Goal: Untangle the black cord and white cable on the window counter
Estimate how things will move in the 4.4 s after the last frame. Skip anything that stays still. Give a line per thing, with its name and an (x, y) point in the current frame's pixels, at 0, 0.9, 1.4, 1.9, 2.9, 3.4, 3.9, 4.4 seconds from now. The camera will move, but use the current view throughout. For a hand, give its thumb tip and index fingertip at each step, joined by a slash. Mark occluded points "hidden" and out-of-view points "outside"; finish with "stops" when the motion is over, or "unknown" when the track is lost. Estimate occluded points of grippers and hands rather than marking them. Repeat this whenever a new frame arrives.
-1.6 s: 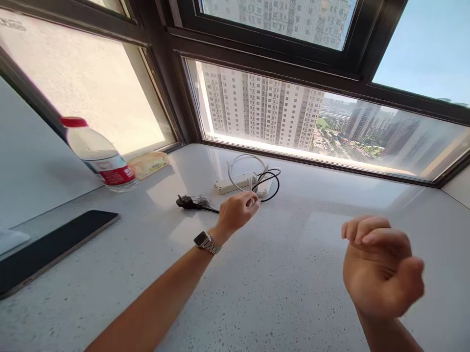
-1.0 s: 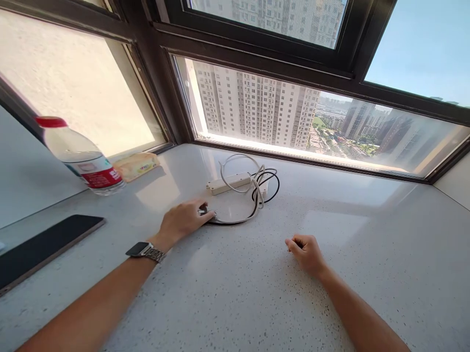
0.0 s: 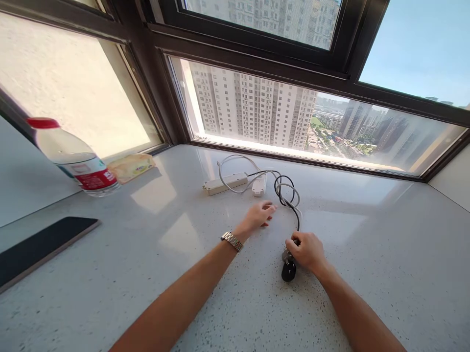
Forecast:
black cord with beige power strip: (283, 194) (273, 205) (269, 199) (255, 194) (257, 193) (272, 191) (266, 215) (262, 218)
white cable with small white power strip: (281, 188) (282, 198) (278, 193) (261, 185) (260, 184) (282, 185) (286, 201) (281, 203)
left hand: (279, 207)/(275, 206) (279, 212)/(275, 209) (275, 204)/(272, 203) (255, 195)/(254, 192) (258, 199)/(241, 183) (284, 212)/(283, 198) (305, 236)/(304, 228) (301, 232)/(294, 231)
right hand: (289, 241)/(292, 250) (296, 240)/(303, 233) (302, 243)/(303, 242) (309, 242)/(297, 226) (296, 244)/(291, 222) (297, 246)/(289, 223) (306, 222)/(301, 224) (296, 235)/(292, 237)

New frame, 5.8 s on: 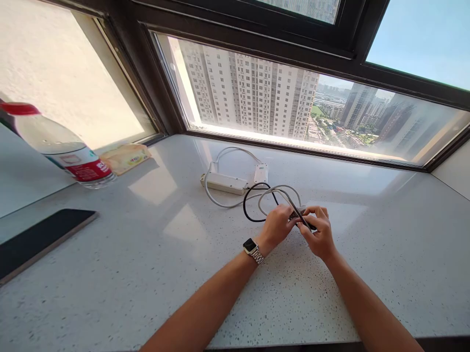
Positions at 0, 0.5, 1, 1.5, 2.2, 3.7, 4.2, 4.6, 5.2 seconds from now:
black cord with beige power strip: (261, 205) (286, 193) (288, 210) (297, 212) (285, 205) (290, 209) (282, 190) (291, 206) (289, 225)
white cable with small white power strip: (273, 193) (268, 194) (264, 228) (249, 209) (261, 217) (268, 225) (260, 212) (261, 216) (272, 215)
left hand: (296, 217)/(294, 219) (298, 220)/(292, 206) (217, 115)/(241, 126) (318, 164)/(313, 165) unknown
right hand: (301, 221)/(297, 224) (321, 204)/(318, 213) (270, 253)/(275, 244) (270, 255)/(272, 240) (274, 247)/(272, 231) (323, 210)/(304, 220) (305, 212)/(306, 228) (301, 215)/(313, 229) (306, 212)/(317, 227)

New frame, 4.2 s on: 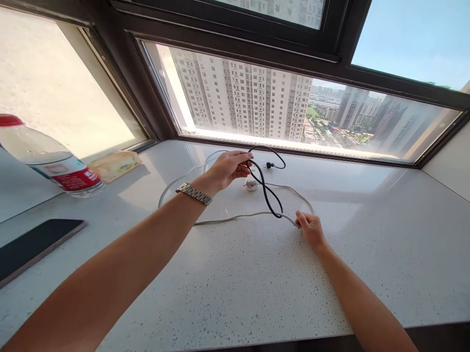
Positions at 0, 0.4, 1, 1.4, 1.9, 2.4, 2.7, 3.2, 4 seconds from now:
black cord with beige power strip: (266, 192) (276, 206) (276, 225) (271, 225) (269, 229) stops
white cable with small white power strip: (253, 214) (254, 219) (266, 217) (273, 217) (268, 220) (279, 215) (279, 240) (275, 236) (280, 279)
left hand: (256, 157)/(254, 159) (267, 172)/(263, 169) (263, 206)/(261, 200) (259, 212)/(256, 200) (232, 230)/(234, 211) (216, 216)/(213, 217) (164, 205)/(157, 213) (145, 172)/(138, 183) (285, 189)/(295, 171)
right hand: (297, 212)/(300, 228) (294, 215)/(306, 229) (299, 212)/(310, 227) (301, 212)/(314, 226) (334, 201)/(340, 217) (370, 208)/(369, 219) (411, 227)/(413, 235) (429, 222)/(426, 233) (285, 285)/(281, 234)

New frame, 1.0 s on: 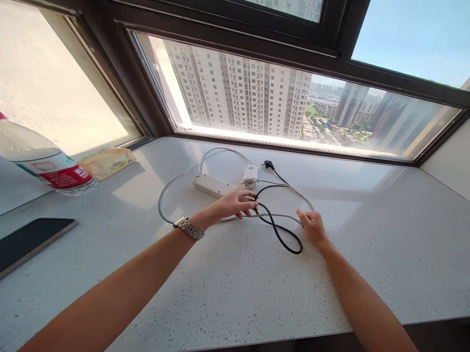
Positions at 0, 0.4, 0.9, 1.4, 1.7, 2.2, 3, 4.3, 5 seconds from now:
black cord with beige power strip: (274, 224) (269, 224) (267, 227) (267, 227) (267, 227) (267, 227) (267, 227) (272, 200) (261, 206)
white cable with small white power strip: (264, 215) (271, 215) (266, 219) (277, 213) (278, 238) (273, 234) (279, 277) hidden (347, 208)
left hand: (261, 204)/(260, 198) (257, 211)/(254, 198) (229, 229)/(232, 210) (214, 214)/(210, 215) (159, 203)/(152, 212) (138, 169)/(131, 181) (284, 187)/(294, 168) (234, 180)/(227, 190) (264, 198)/(260, 201)
right hand: (298, 210)/(309, 225) (299, 210)/(313, 224) (333, 199)/(339, 215) (368, 206)/(367, 217) (409, 225)/(411, 233) (426, 219)/(423, 230) (284, 283)/(279, 232) unknown

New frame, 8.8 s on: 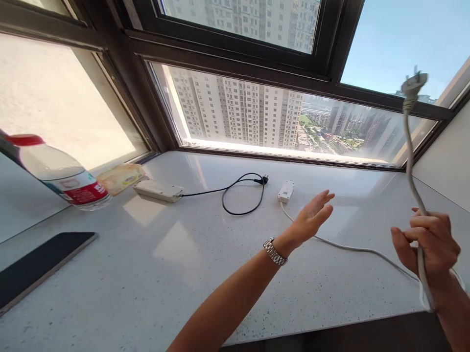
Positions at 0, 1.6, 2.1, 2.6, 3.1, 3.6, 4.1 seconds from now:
white cable with small white power strip: (378, 254) (357, 236) (358, 237) (364, 237) (359, 235) (361, 235) (366, 239)
left hand: (325, 204)/(329, 191) (303, 222)/(294, 233) (303, 222)/(295, 233) (277, 203)/(274, 221) (247, 196)/(250, 214) (278, 217)/(272, 234) (252, 198)/(249, 215)

